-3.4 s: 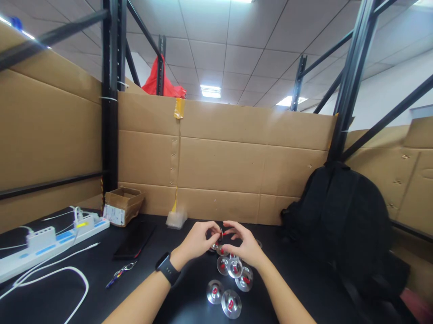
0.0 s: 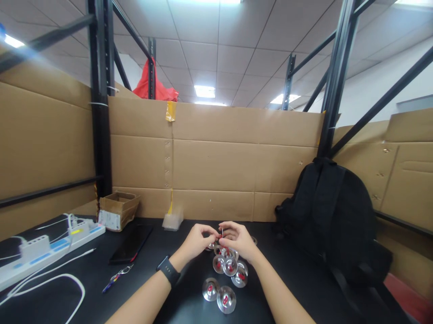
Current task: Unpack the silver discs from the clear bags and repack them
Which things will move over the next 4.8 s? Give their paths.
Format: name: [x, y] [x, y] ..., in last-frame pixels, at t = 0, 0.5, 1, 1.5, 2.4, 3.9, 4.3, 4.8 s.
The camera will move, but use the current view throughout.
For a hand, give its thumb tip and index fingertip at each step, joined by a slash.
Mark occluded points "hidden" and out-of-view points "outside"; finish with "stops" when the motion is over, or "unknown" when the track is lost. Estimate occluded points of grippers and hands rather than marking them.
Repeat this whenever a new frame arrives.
silver disc: [223, 234] [251, 235] [251, 237] hidden hidden hidden hidden hidden
silver disc: hidden [234, 253] [234, 253] [234, 253] [220, 235] [250, 238] [250, 238] hidden
silver disc: hidden hidden hidden hidden hidden [211, 246] [211, 244] [212, 237]
small red strap: [220, 236] [197, 231] [194, 240] hidden hidden hidden hidden hidden
small red strap: hidden hidden hidden hidden [221, 236] [192, 241] hidden hidden
left hand: [215, 237]/[219, 239] [193, 232]/[196, 231] [193, 239]/[195, 240] [192, 244]/[194, 243] [215, 236]/[219, 236] [189, 240]/[192, 241] [210, 242]/[214, 240] [213, 234]/[216, 235]
right hand: [222, 242]/[222, 225] [251, 243]/[250, 231] [252, 247]/[249, 234] [232, 249]/[229, 239] [224, 232]/[225, 233] [247, 243]/[247, 235] [249, 245]/[248, 235] [239, 236]/[238, 230]

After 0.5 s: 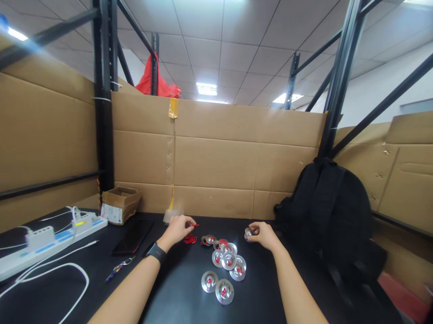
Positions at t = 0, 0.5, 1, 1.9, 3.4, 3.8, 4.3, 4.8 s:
silver disc: [231, 248] [231, 248] [231, 248] [219, 231] [248, 234] [248, 235] hidden hidden
silver disc: hidden hidden hidden hidden [210, 241] [210, 240] [211, 233] [218, 232]
small red strap: [196, 226] [193, 235] hidden hidden hidden hidden hidden hidden
small red strap: hidden hidden hidden [220, 232] [191, 236] hidden hidden hidden
small red strap: hidden hidden hidden hidden [210, 241] [210, 241] [210, 234] [219, 230]
left hand: [193, 228]/[195, 226] [193, 234]/[194, 235] [192, 239]/[193, 237] [214, 232]/[218, 231] [188, 235]/[191, 236] [209, 237]/[213, 236] [213, 229]/[215, 230] [218, 234]/[220, 228]
right hand: [249, 240]/[248, 228] [249, 243]/[247, 231] [231, 244]/[227, 235] [223, 228]/[224, 228] [245, 239]/[245, 231] [247, 242]/[246, 232] [237, 232]/[237, 227] [215, 248]/[214, 229]

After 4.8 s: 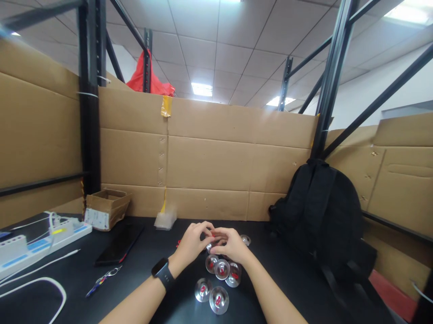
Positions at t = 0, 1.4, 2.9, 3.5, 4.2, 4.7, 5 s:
silver disc: [212, 236] [216, 233] [245, 235] [243, 236] [245, 240] stops
silver disc: [202, 246] [202, 246] [202, 247] [203, 244] [208, 233] [213, 236] [214, 234]
left hand: [213, 238]/[214, 232] [205, 235]/[209, 235] [202, 245]/[205, 252] [205, 242]/[203, 247] [206, 229]/[209, 229] [209, 229]/[212, 233] [210, 232]/[213, 232]
right hand: [210, 253]/[208, 233] [214, 240]/[215, 224] [242, 240]/[242, 232] [239, 232]/[240, 229] [209, 243]/[212, 221] [208, 244]/[209, 226] [210, 242]/[210, 225]

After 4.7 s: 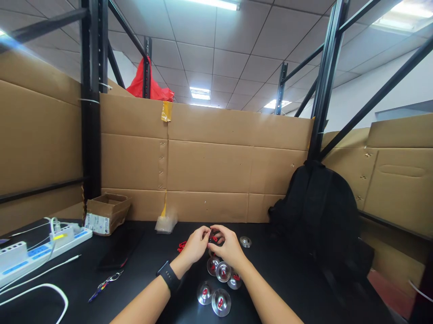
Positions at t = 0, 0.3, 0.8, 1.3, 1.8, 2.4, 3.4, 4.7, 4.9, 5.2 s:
silver disc: [214, 238] [215, 236] [215, 236] [215, 238] [246, 234] [245, 239] [248, 241] [248, 241] [248, 241] hidden
silver disc: hidden hidden hidden hidden [219, 251] [219, 251] [215, 240] [219, 236] [221, 236] [230, 229]
small red strap: [215, 238] [217, 237] [216, 237] [209, 238] [191, 240] hidden hidden hidden hidden hidden
small red strap: hidden hidden hidden hidden [219, 252] [219, 252] [215, 240] [218, 237] [218, 237] [205, 233]
left hand: [210, 231]/[212, 235] [211, 234]/[214, 234] [208, 238]/[212, 238] [207, 237]/[209, 239] [189, 237]/[189, 240] [206, 243]/[209, 243] [211, 238]/[216, 238] [213, 237]/[214, 238] [213, 238]/[213, 241] [201, 233]/[202, 233]
right hand: [209, 246]/[209, 228] [211, 244]/[211, 227] [212, 245]/[210, 228] [213, 246]/[211, 230] [244, 239]/[244, 229] [244, 246]/[244, 234] [218, 247]/[216, 231] [215, 246]/[213, 232] [216, 244]/[214, 232] [228, 237]/[226, 227]

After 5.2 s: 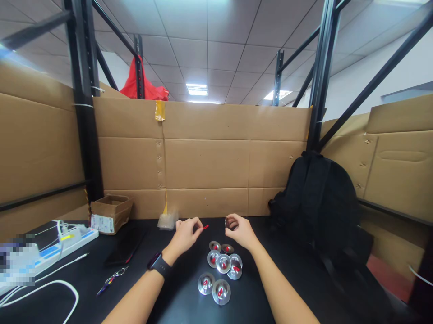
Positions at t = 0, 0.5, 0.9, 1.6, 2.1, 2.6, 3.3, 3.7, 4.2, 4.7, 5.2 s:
silver disc: [229, 223] [244, 231] [244, 233] hidden hidden hidden [245, 234] [245, 234] [245, 234] hidden hidden
silver disc: [227, 248] [227, 248] [227, 248] [227, 247] [228, 248] [231, 244] [216, 227] [214, 231] [217, 227] [244, 231] [244, 232]
small red strap: [205, 228] [191, 240] [191, 242] hidden hidden hidden hidden hidden hidden hidden hidden
small red strap: [227, 249] [227, 249] [227, 249] [227, 248] [228, 250] [231, 245] [214, 226] [212, 230] [207, 229] [191, 235] [191, 242]
left hand: [201, 229]/[202, 229] [189, 240]/[190, 243] [192, 240]/[193, 238] [190, 248]/[197, 240] [191, 251]/[197, 241] [194, 244]/[199, 236] [212, 230]/[215, 227] [211, 231]/[212, 230] [206, 227]/[208, 229] [191, 236]/[191, 236] [188, 243]/[192, 240]
right hand: [228, 231]/[225, 221] [246, 238]/[244, 231] [246, 238]/[243, 230] [228, 252]/[221, 244] [230, 253]/[222, 245] [236, 245]/[233, 241] [216, 229]/[216, 227] [209, 240]/[214, 235] [215, 234]/[218, 222] [246, 236]/[245, 226] [240, 234]/[237, 227]

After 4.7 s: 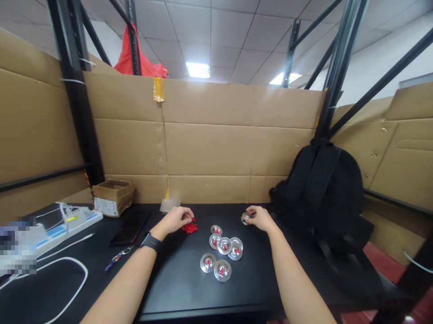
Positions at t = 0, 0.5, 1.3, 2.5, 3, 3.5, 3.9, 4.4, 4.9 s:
silver disc: [216, 230] [216, 230] [221, 224] [216, 217] [219, 211] [244, 211] [245, 216] stops
small red strap: [216, 231] [216, 231] [222, 224] [213, 216] [209, 210] [189, 221] hidden hidden hidden
left hand: [193, 220]/[193, 220] [191, 226]/[194, 224] [198, 217]/[202, 218] [211, 215]/[214, 218] [205, 208]/[206, 210] [188, 223]/[190, 221] [190, 217]/[191, 217] [215, 240]/[216, 243] [212, 235]/[211, 239]
right hand: [246, 221]/[245, 212] [241, 220]/[238, 213] [224, 223]/[219, 218] [210, 222]/[211, 213] [216, 215]/[217, 203] [245, 217]/[244, 207] [244, 221]/[242, 213] [246, 224]/[243, 216] [246, 222]/[243, 218]

